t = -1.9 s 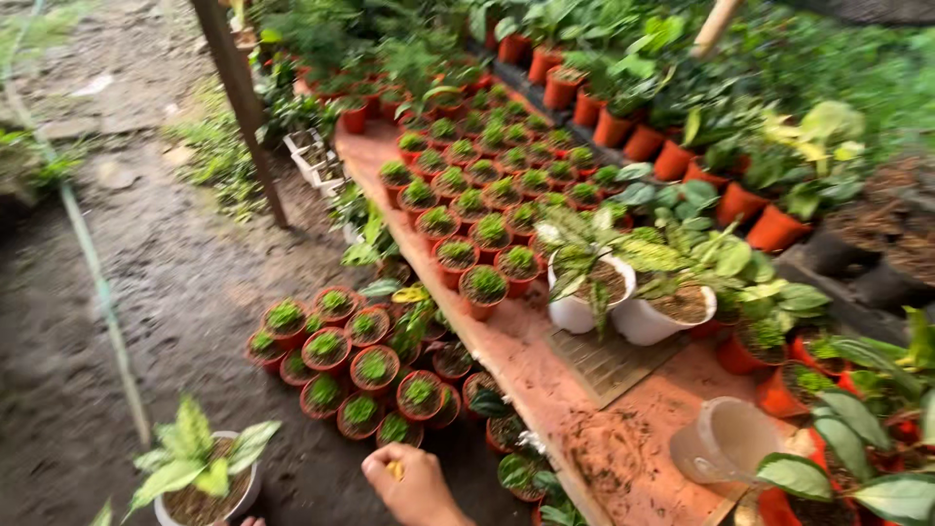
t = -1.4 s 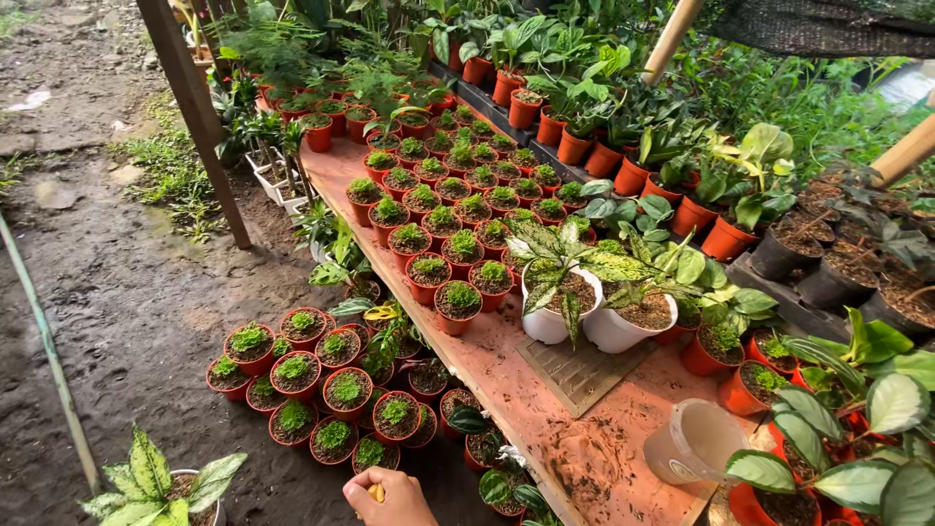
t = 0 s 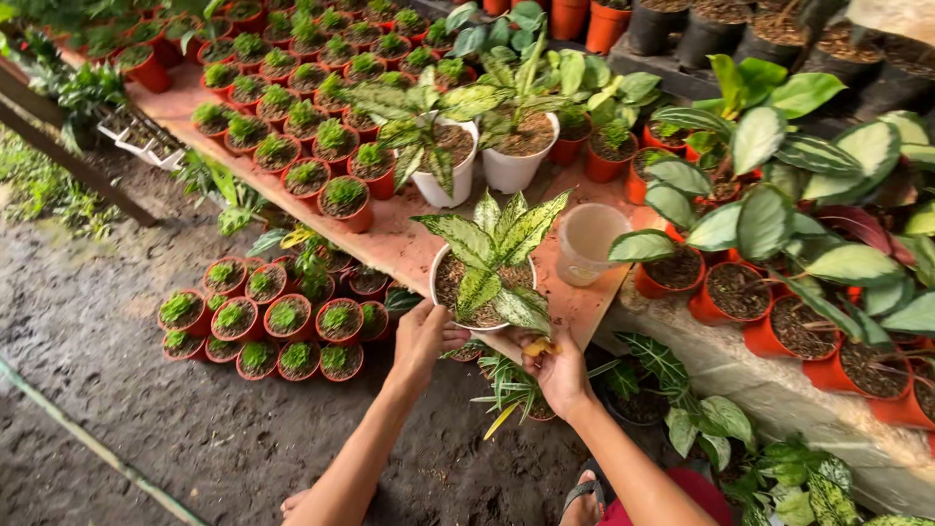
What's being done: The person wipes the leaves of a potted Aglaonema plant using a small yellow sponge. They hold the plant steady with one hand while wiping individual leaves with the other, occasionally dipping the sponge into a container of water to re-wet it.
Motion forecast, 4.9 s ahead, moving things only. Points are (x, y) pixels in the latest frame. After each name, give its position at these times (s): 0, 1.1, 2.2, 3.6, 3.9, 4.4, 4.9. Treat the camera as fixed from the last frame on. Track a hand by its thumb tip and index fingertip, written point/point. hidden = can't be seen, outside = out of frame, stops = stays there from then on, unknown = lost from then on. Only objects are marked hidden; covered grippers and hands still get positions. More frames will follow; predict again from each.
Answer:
variegated Aglaonema in white pot: (484, 281) (508, 282) (506, 265) stops
small yellow sponge: (538, 348) (547, 335) (482, 398) hidden hidden hidden hidden
left hand: (442, 307)/(455, 307) (454, 261)/(456, 271) (492, 407)/(469, 378) (601, 219)/(605, 216) (583, 235)/(592, 227) (601, 236)/(597, 227) (611, 200)/(617, 201)
right hand: (558, 323)/(532, 337) (546, 305)/(544, 317) (472, 393)/(481, 415) (511, 330)/(499, 337) (512, 327)/(500, 337) (511, 330)/(499, 331) (522, 320)/(503, 326)

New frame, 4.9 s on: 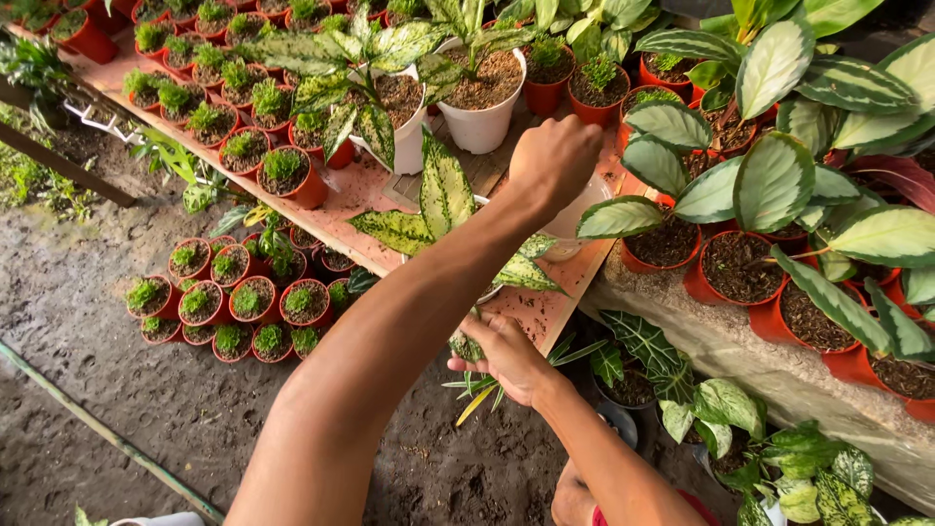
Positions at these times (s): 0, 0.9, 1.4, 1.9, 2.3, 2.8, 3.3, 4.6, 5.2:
small yellow sponge: hidden (444, 389) (426, 306) (441, 297) (463, 332) (440, 289) (444, 288) hidden hidden
left hand: (581, 154)/(590, 154) (436, 383)/(451, 371) (418, 322)/(415, 291) (432, 344)/(440, 300) (440, 352)/(462, 332) (423, 316)/(439, 285) (429, 316)/(441, 284) (416, 317)/(431, 287) (436, 356)/(449, 316)
right hand: (462, 316)/(443, 321) (467, 321)/(451, 317) (459, 329)/(449, 312) (477, 323)/(459, 307) (481, 313)/(462, 314) (454, 335)/(445, 307) (453, 333)/(446, 294) (458, 334)/(444, 299) (487, 305)/(445, 303)

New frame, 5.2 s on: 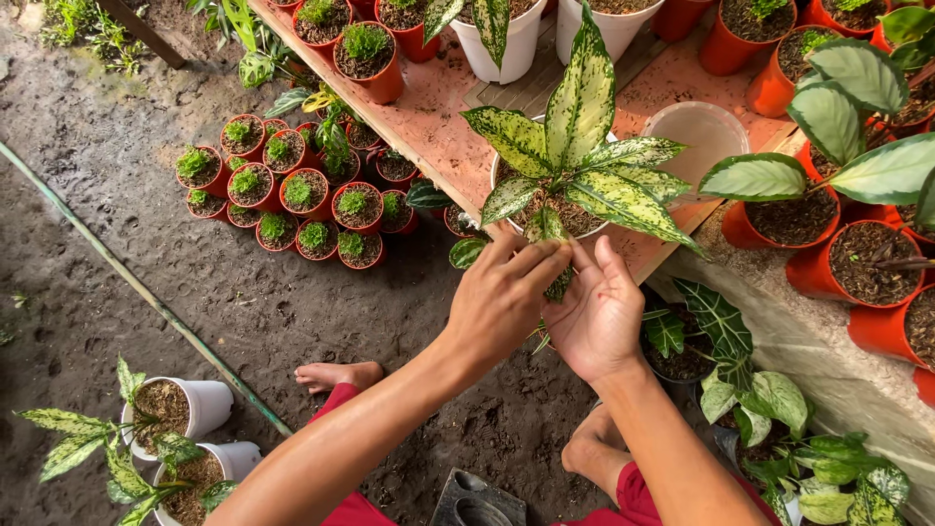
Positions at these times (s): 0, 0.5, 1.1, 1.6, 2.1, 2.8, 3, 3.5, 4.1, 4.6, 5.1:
left hand: (536, 286)/(565, 246) (522, 314)/(567, 295) (531, 282)/(562, 248) (516, 245)/(536, 204) (525, 254)/(554, 213) (531, 279)/(550, 250) (545, 314)/(567, 282) (532, 294)/(554, 278) (529, 244)/(552, 214) (536, 255)/(562, 214) (525, 299)/(556, 282)
right hand: (608, 242)/(552, 231) (570, 255)/(559, 226) (576, 259)/(558, 232) (569, 261)/(552, 224) (579, 255)/(560, 223) (578, 248)/(563, 233) (582, 242)/(557, 236) (572, 252)/(558, 228) (570, 258)/(559, 224) (584, 245)/(560, 226) (570, 250)/(552, 230)

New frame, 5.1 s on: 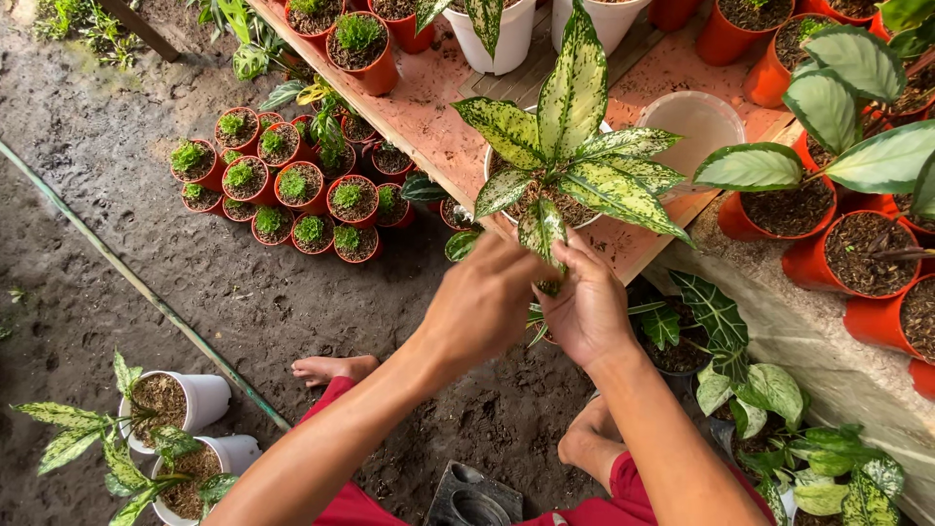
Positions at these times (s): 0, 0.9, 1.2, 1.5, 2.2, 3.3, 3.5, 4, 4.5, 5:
small yellow sponge: hidden hidden hidden hidden (572, 282) hidden hidden (720, 70) (558, 211) (547, 225)
left hand: (521, 288)/(551, 270) (525, 237)/(541, 208) (524, 231)/(544, 198) (549, 274)/(557, 237) (548, 284)/(581, 262) (735, 108)/(739, 95) (753, 81)/(773, 60) (677, 111)/(685, 79) (531, 257)/(555, 218) (519, 257)/(540, 229)
right hand: (566, 239)/(548, 220) (567, 247)/(557, 215) (572, 243)/(553, 216) (601, 232)/(557, 223) (593, 225)/(556, 224) (593, 229)/(565, 210) (591, 232)/(565, 207) (585, 237)/(561, 202) (588, 228)/(558, 219) (579, 238)/(558, 228)

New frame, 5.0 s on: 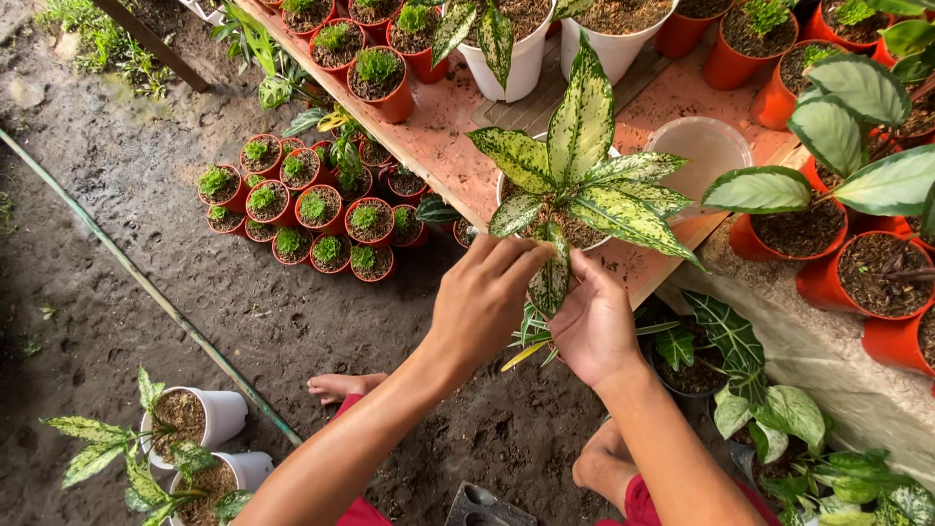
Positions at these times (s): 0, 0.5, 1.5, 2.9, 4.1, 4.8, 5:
small yellow sponge: (549, 248) hidden hidden (569, 305) hidden hidden hidden
left hand: (523, 279)/(542, 252) (538, 265)/(557, 234) (540, 260)/(568, 229) (546, 311)/(571, 295) (549, 327)/(584, 297) (542, 298)/(571, 283) (548, 285)/(579, 260)
right hand: (582, 260)/(562, 250) (573, 268)/(564, 240) (590, 253)/(567, 236) (581, 264)/(564, 234) (607, 246)/(554, 234) (587, 270)/(573, 232) (586, 274)/(579, 233)

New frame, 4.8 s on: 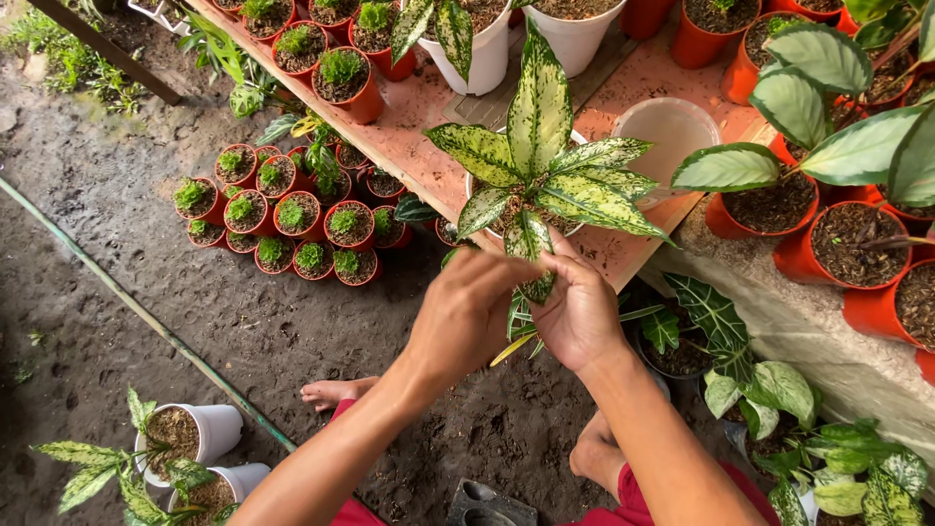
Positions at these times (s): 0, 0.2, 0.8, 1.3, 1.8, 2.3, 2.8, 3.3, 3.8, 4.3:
small yellow sponge: hidden hidden hidden hidden hidden (461, 332) (450, 320) (477, 282) (524, 214) (535, 262)
left hand: (508, 289)/(535, 271) (514, 275)/(542, 247) (495, 235)/(516, 205) (525, 285)/(545, 254) (510, 342)/(536, 324) (453, 335)/(458, 322) (450, 326)/(452, 310) (478, 293)/(479, 274) (521, 242)/(520, 213) (514, 280)/(524, 258)
right hand: (554, 257)/(541, 220) (554, 261)/(546, 220) (554, 268)/(542, 222) (589, 245)/(542, 227) (565, 248)/(529, 220) (507, 289)/(559, 226) (480, 278)/(518, 234) (533, 249)/(541, 219) (548, 240)/(548, 214) (564, 237)/(549, 212)

